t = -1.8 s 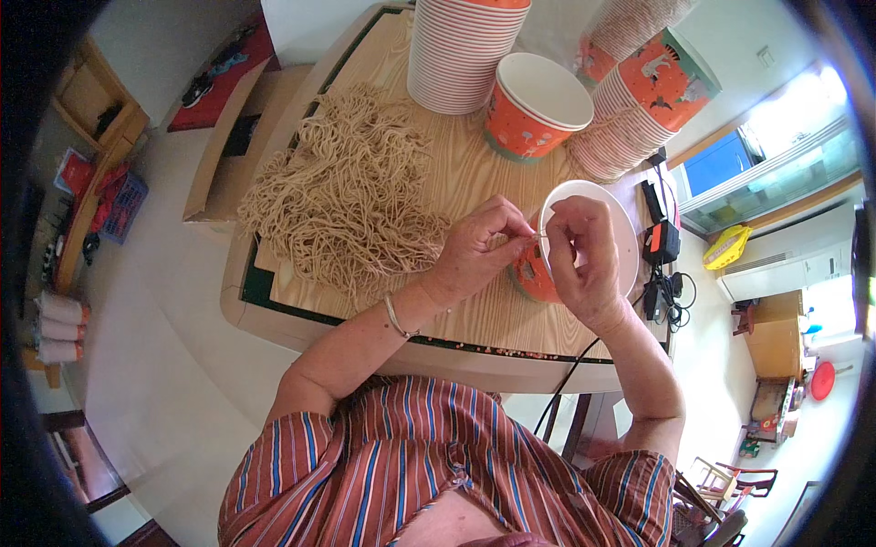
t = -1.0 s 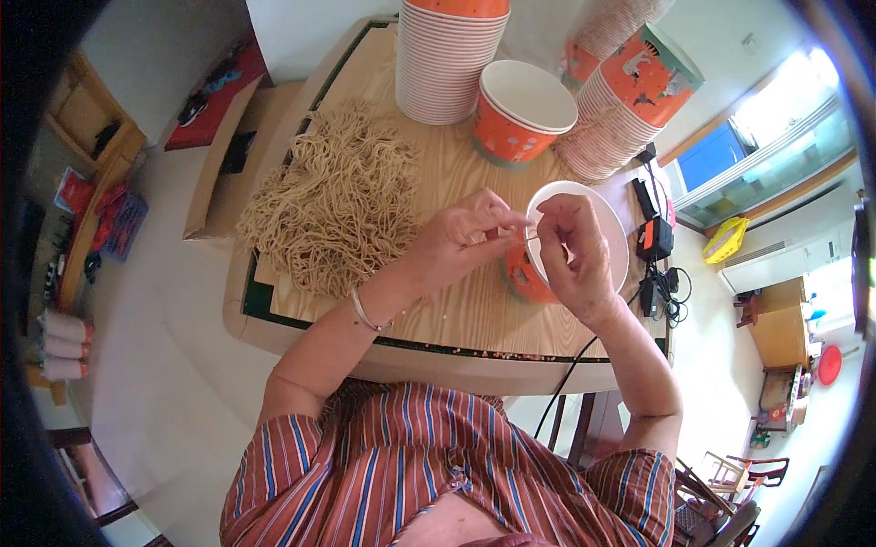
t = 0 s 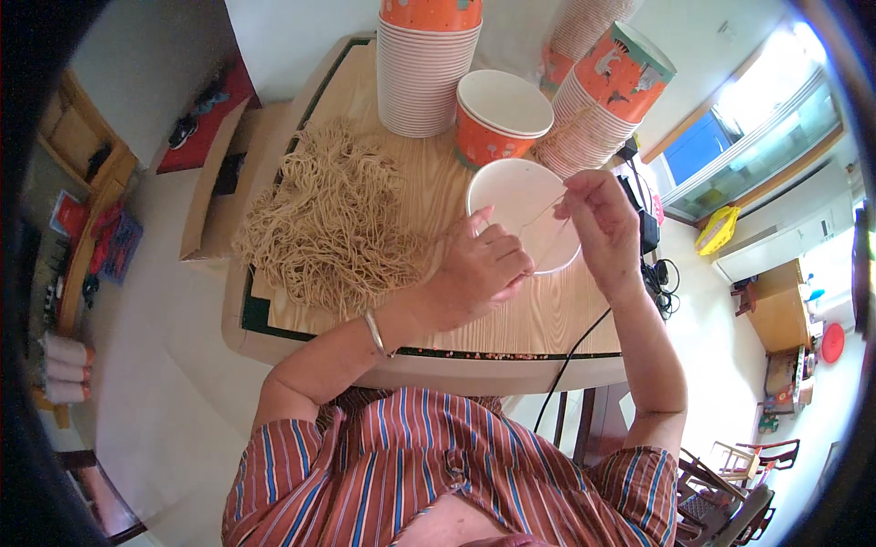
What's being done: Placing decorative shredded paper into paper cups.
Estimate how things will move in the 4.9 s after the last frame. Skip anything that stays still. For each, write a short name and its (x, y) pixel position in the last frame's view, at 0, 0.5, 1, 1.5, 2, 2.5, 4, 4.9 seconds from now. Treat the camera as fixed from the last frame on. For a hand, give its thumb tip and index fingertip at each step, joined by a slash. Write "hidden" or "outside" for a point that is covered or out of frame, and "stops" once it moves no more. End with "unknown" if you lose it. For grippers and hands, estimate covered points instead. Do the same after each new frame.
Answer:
orange patterned paper cup: (524, 219) (519, 253) (528, 271) (528, 271) (528, 271) (528, 271) (539, 282) (539, 281)
piece of tan twine: (547, 226) (588, 182) (562, 253) (561, 263) (525, 282) (522, 290) stops
left hand: (518, 278)/(523, 271) (547, 323)/(549, 312) (487, 213)/(489, 189) (510, 219)/(517, 220) (501, 223)/(494, 216) (501, 227)/(495, 220) (489, 244)/(473, 258) (487, 243)/(473, 257)
right hand: (570, 201)/(568, 188) (635, 84)/(621, 77) (586, 131)/(577, 156) (587, 165)/(579, 187) (546, 230)/(548, 196) (508, 228)/(512, 220) (506, 253)/(506, 257) (508, 247)/(504, 252)

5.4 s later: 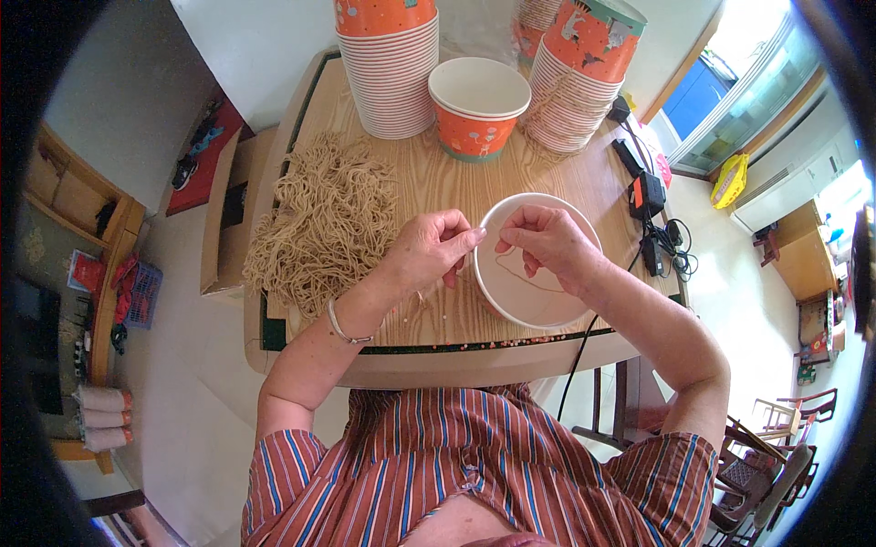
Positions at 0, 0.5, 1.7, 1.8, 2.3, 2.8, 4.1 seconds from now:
piece of tan twine: (521, 279) (521, 278) (521, 278) (522, 279) (522, 278) (522, 279) (492, 209)
left hand: (481, 234)/(468, 249) (479, 233)/(471, 249) (471, 217)/(482, 218) (476, 220)/(489, 215) (480, 223)/(486, 218) (481, 221)/(486, 217) (482, 167)/(484, 168)
right hand: (503, 234)/(501, 239) (502, 233)/(500, 238) (497, 225)/(496, 232) (497, 225)/(495, 232) (495, 225)/(494, 232) (495, 224)/(494, 230) (509, 225)/(507, 214)

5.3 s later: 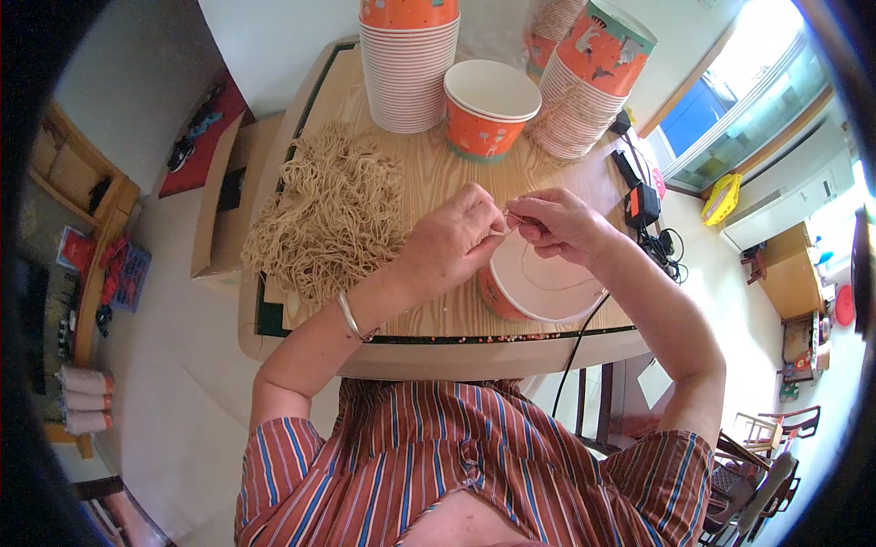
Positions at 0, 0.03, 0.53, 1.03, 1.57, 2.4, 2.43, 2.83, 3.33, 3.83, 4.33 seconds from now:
piece of tan twine: (523, 260) (523, 260) (524, 275) (529, 268) (529, 256) (524, 256) (524, 256) (522, 256) (524, 255) (503, 209) (507, 214)
left hand: (497, 240)/(495, 225) (498, 242)/(496, 227) (505, 243)/(497, 229) (498, 231)/(498, 225) (493, 210)/(491, 206) (501, 205)/(499, 203) (501, 206)/(499, 204) (501, 214)/(502, 205) (496, 208)/(495, 202) (492, 202)/(500, 204) (494, 199)/(502, 204)
right hand: (511, 204)/(514, 224) (513, 204)/(514, 223) (513, 212)/(504, 226) (514, 212)/(507, 222) (509, 208)/(513, 211) (507, 210)/(509, 214) (507, 211)/(510, 214) (508, 209)/(508, 214) (507, 214)/(510, 217) (511, 213)/(514, 212) (515, 222)/(520, 210)

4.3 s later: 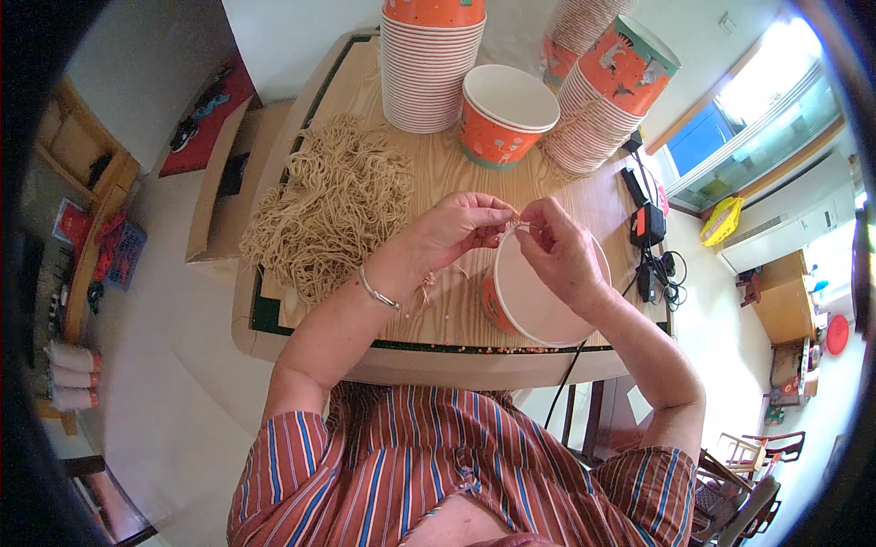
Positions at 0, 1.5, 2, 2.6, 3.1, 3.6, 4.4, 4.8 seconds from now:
piece of tan twine: (517, 226) (524, 227) (520, 226) (522, 226) (520, 229) (521, 235) (545, 256) (549, 246)
left hand: (506, 210)/(513, 215) (510, 222)/(514, 219) (508, 228)/(510, 228) (513, 230)/(515, 224) (515, 236)/(505, 233) (518, 242)/(512, 239) (520, 236)/(518, 233) (516, 242)/(511, 238)
right hand: (525, 235)/(531, 223) (525, 215)/(527, 211) (525, 214)/(527, 214) (527, 221)/(529, 219) (527, 219)/(529, 220) (528, 224)/(532, 220) (543, 214)/(539, 203) (554, 199)/(558, 190)

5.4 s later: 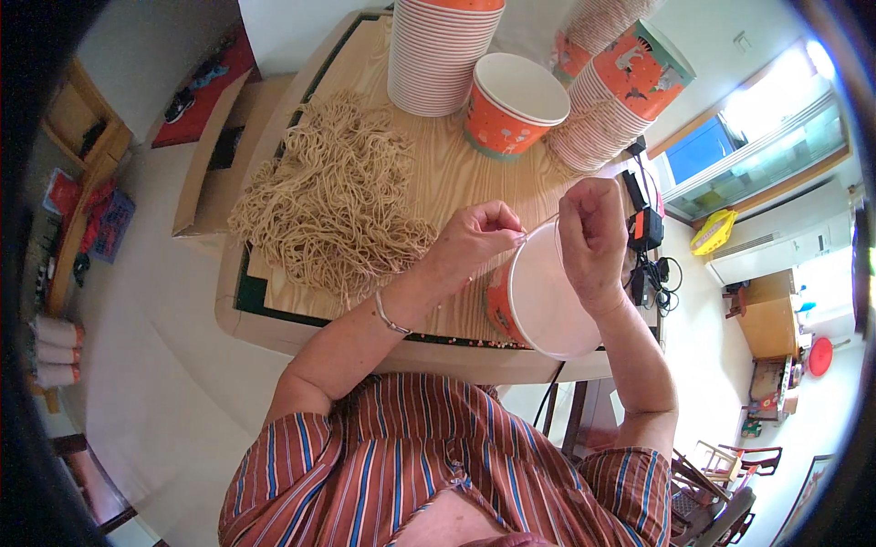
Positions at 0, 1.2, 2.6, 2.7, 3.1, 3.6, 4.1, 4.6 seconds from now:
orange patterned paper cup: (546, 290) (550, 293) (544, 305) (551, 300) (678, 140) outside (690, 16) (675, 35)
piece of tan twine: (550, 224) (585, 219) (593, 343) (602, 338) (649, 232) (677, 112) (680, 31) (657, 44)
left hand: (520, 239)/(516, 236) (518, 236)/(507, 237) (507, 251)/(495, 260) (513, 249)/(503, 256) (638, 89)/(625, 80) outside (661, 30)/(668, 29) (655, 67)/(663, 67)
right hand: (564, 204)/(572, 196) (596, 213)/(599, 209) (594, 315)/(598, 330) (603, 308)/(606, 323) (722, 165)/(723, 177) (726, 37)/(724, 29) (687, 58)/(684, 51) (674, 72)/(669, 59)

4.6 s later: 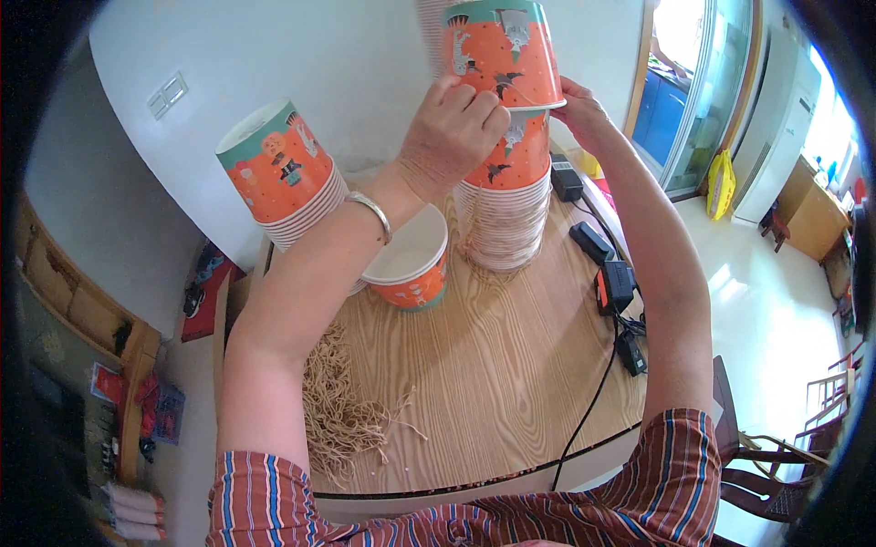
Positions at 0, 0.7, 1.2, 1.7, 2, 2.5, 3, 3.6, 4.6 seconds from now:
orange patterned paper cup: (502, 55) (498, 78) (499, 98) (495, 105) (493, 108) (494, 114) (495, 122) (496, 125) (485, 133)
piece of tan twine: (493, 82) (508, 114) (510, 145) (503, 154) (480, 171) (475, 178) (472, 186) hidden hidden
left hand: (486, 123)/(492, 116) (484, 148)/(488, 143) (482, 172)/(486, 168) (481, 180)/(484, 173) (470, 173)/(475, 160) (457, 177)/(463, 168) (458, 187)/(461, 178) (459, 193)/(461, 183) outside
right hand: (544, 90)/(534, 77) (539, 103)/(529, 97) (539, 111)/(528, 105) (537, 118)/(527, 111) (537, 118)/(525, 114) (542, 124)/(531, 119) (541, 131)/(531, 127) (540, 137)/(530, 132) (507, 303)/(498, 302)

